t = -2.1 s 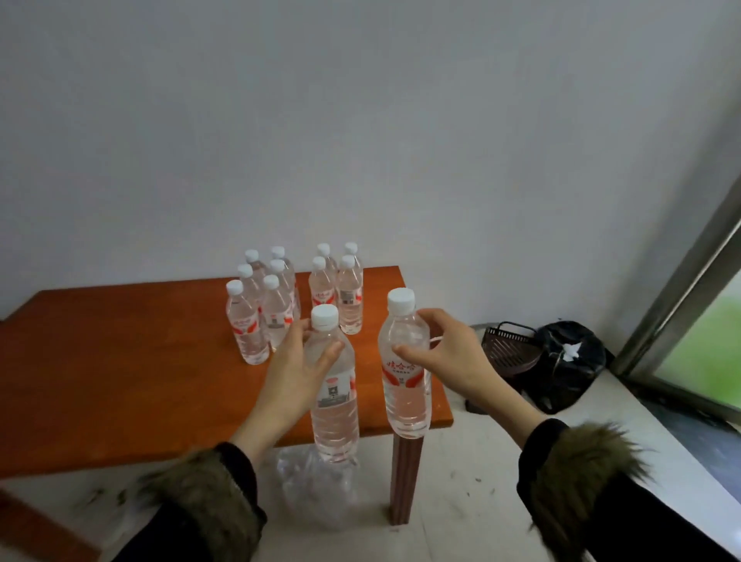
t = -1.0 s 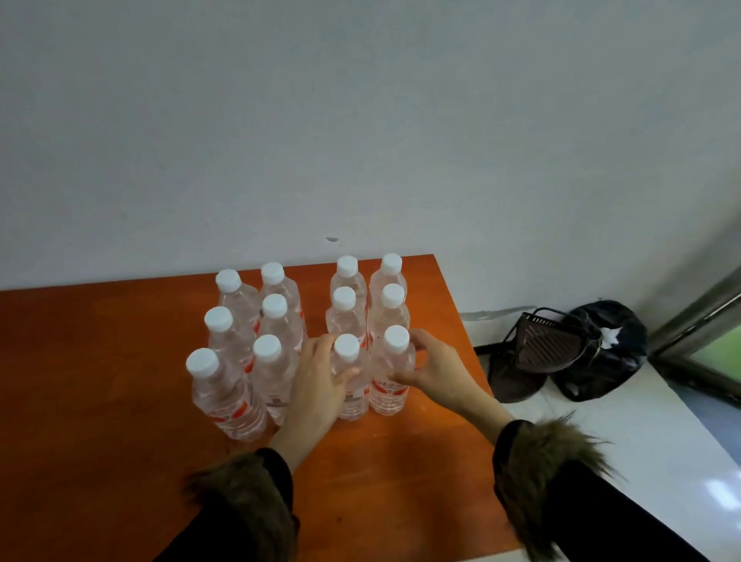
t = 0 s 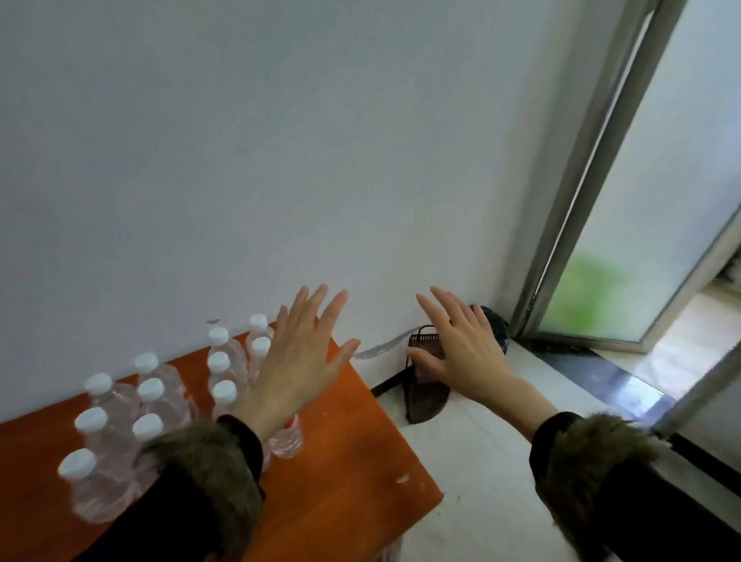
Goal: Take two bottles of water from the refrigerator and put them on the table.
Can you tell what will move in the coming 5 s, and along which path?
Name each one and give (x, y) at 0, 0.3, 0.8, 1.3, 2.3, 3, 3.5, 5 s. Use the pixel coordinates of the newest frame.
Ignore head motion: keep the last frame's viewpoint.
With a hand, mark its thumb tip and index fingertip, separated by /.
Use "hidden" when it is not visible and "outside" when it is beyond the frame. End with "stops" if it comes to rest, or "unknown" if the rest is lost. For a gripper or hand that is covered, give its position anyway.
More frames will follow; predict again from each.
left hand: (356, 333)/(342, 284) (653, 416)/(630, 321) unknown
right hand: (404, 344)/(419, 287) (730, 443)/outside unknown

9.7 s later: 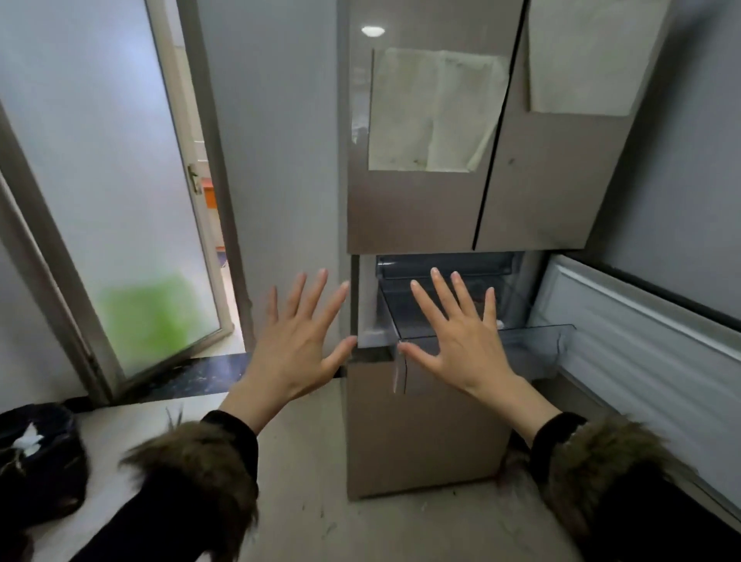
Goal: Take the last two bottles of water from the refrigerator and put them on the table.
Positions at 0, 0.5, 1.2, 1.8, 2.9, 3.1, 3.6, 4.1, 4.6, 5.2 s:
clear water bottle with white cap: (469, 304) (469, 304) (469, 304) (470, 313) (465, 304) (466, 303) (465, 310) (465, 288) (466, 261) (426, 370)
clear water bottle with white cap: (489, 301) (489, 301) (489, 301) (490, 308) (504, 302) (496, 300) (488, 307) (496, 293) (511, 261) (456, 342)
left hand: (356, 336)/(345, 278) (450, 305)/(447, 273) (484, 319)/(477, 305) (483, 328)/(471, 333) (466, 281)/(452, 277) (469, 283)/(458, 279) (478, 315)/(462, 293) (476, 288)/(459, 269) (468, 232)/(441, 230) (391, 334)/(367, 342)
right hand: (400, 341)/(416, 277) (473, 309)/(487, 271) (500, 309)/(502, 304) (493, 320)/(497, 324) (499, 279)/(509, 280) (493, 281)/(501, 281) (483, 311)/(488, 294) (490, 289)/(498, 279) (500, 241)/(499, 241) (419, 324)/(412, 317)

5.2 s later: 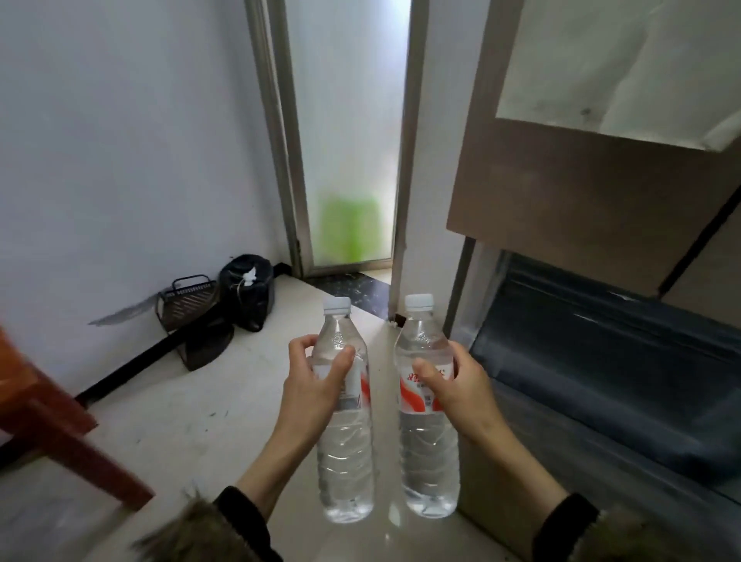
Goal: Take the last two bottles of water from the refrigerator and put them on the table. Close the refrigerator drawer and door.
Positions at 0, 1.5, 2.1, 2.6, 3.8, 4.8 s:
clear water bottle with white cap: (343, 413) outside outside outside outside hidden
clear water bottle with white cap: (426, 408) outside outside outside outside hidden
left hand: (355, 343)/(328, 336) outside outside outside outside (266, 388)/(311, 296)
right hand: (410, 353)/(420, 339) outside outside outside outside (310, 408)/(388, 340)

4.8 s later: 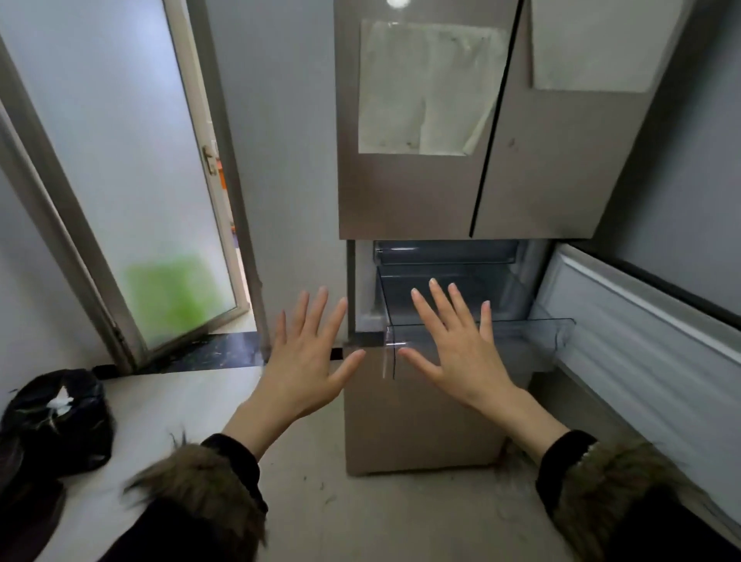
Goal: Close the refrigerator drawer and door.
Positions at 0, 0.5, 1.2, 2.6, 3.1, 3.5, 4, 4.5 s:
clear plastic refrigerator drawer: (465, 319) (465, 319) (468, 311) (455, 299) (447, 293) (444, 295) (437, 292) (432, 292)
left hand: (365, 351)/(344, 290) (446, 335)/(438, 301) (456, 368)/(450, 329) (435, 325)/(435, 294) (430, 308)/(427, 275) (428, 308)/(423, 279) (429, 290)/(417, 271) (434, 297)/(427, 275)
right hand: (399, 345)/(418, 285) (477, 332)/(487, 293) (495, 355)/(499, 321) (477, 323)/(477, 292) (465, 306)/(466, 276) (467, 309)/(471, 280) (456, 294)/(467, 271) (464, 292)/(477, 270)

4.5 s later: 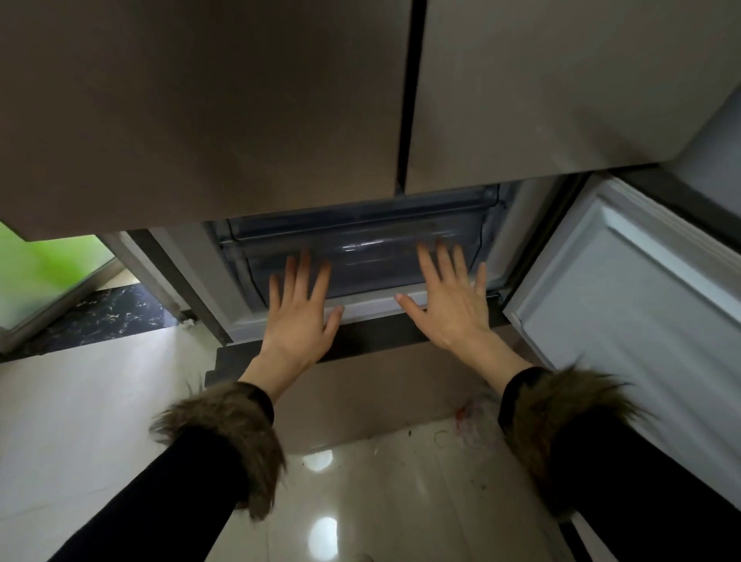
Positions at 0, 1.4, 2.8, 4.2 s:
brown refrigerator door with white lining: (637, 319) (683, 405) (450, 481) (352, 336)
left hand: (341, 303)/(324, 256) outside unknown

